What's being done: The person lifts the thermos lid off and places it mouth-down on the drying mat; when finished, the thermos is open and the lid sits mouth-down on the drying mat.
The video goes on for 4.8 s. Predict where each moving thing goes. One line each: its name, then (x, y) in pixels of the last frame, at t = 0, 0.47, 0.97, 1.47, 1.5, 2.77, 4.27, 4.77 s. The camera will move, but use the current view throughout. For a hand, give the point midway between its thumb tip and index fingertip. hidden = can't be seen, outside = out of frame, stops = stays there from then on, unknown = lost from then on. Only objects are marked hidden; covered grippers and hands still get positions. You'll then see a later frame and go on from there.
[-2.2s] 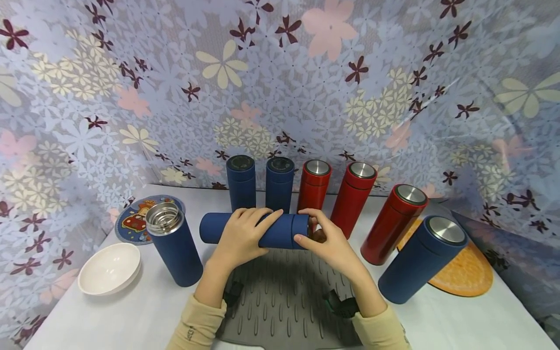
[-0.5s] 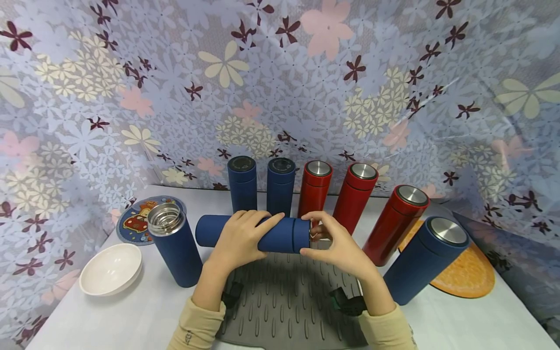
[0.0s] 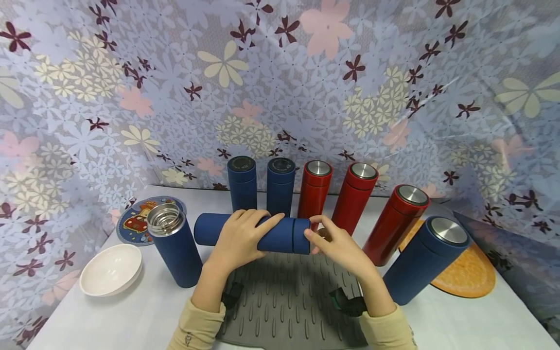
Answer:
blue thermos lid: (302, 236) (301, 236) (302, 237) (301, 236) (301, 236) (302, 236) (308, 233) (318, 227)
left hand: (283, 234) (282, 234) (283, 237) (284, 235) (284, 235) (283, 235) (288, 234) (277, 219)

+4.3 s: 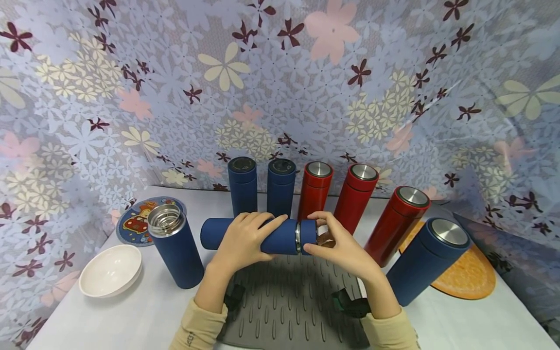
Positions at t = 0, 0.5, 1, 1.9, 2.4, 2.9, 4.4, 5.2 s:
blue thermos body: (250, 235) (249, 226) (233, 207) (211, 215) (208, 211) stops
blue thermos lid: (309, 236) (319, 230) (323, 228) (322, 229) (320, 228) (296, 233) (264, 253) (267, 253)
left hand: (289, 237) (278, 222) (243, 197) (219, 201) (215, 199) stops
right hand: (313, 230) (323, 231) (327, 229) (327, 229) (324, 226) (295, 230) (268, 251) (292, 231)

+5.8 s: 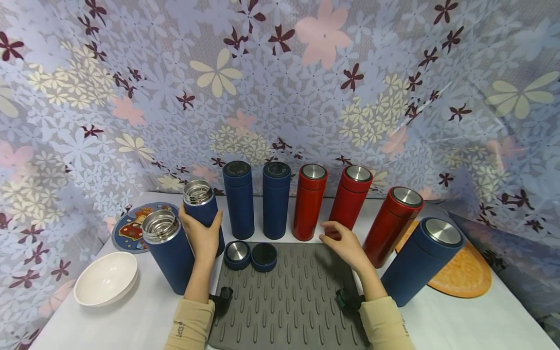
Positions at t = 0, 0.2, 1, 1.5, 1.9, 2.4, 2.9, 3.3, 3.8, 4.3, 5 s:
blue thermos body: (241, 209) (241, 209) (241, 209) (241, 209) (241, 209) (241, 209) (241, 206) (241, 206) (246, 207) (244, 215) (251, 225)
blue thermos lid: (237, 173) (237, 173) (237, 173) (237, 173) (237, 173) (237, 173) (237, 172) (236, 173) (239, 174) (235, 189) (256, 201)
left hand: (210, 205) (210, 205) (209, 202) (229, 199) (253, 199) (246, 187) (246, 186) (246, 189) (250, 188) (249, 200) (263, 209)
right hand: (326, 230) (330, 231) (334, 236) (334, 237) (335, 237) (334, 237) (334, 237) (334, 238) (334, 238) (334, 238) (334, 227)

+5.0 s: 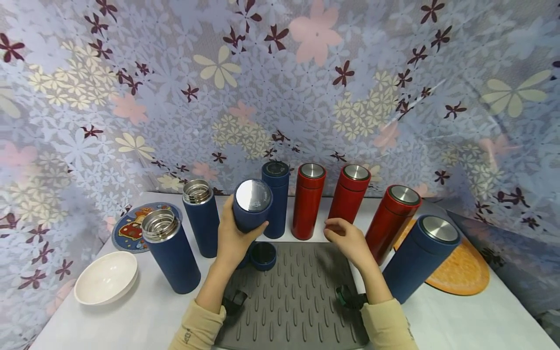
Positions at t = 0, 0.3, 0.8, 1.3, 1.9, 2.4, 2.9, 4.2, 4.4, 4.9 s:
blue thermos body: (248, 223) (261, 223) (258, 231) (257, 237) (256, 236) (254, 235) (254, 239) (250, 238) (248, 235) (254, 237)
blue thermos lid: (253, 199) (275, 206) (303, 220) (308, 230) (306, 228) (304, 229) (307, 233) (304, 234) (302, 232) (308, 236)
left hand: (260, 207) (274, 214) (290, 225) (296, 233) (294, 232) (291, 232) (293, 235) (289, 235) (287, 234) (293, 237)
right hand: (331, 225) (328, 218) (323, 209) (312, 218) (309, 218) (306, 218) (305, 218) (305, 227) (304, 226) (310, 228)

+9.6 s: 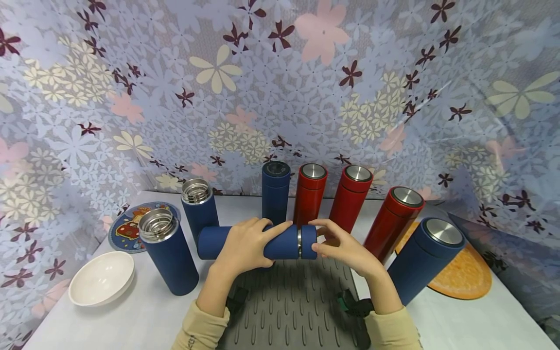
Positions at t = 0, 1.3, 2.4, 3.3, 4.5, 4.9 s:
blue thermos body: (249, 242) (258, 239) (243, 207) hidden (238, 203) (240, 201)
blue thermos lid: (309, 241) (330, 235) (325, 236) (300, 242) (288, 259) (290, 260)
left hand: (290, 242) (290, 233) (254, 199) unknown
right hand: (317, 233) (332, 231) (329, 232) (301, 239) (291, 255) (321, 238)

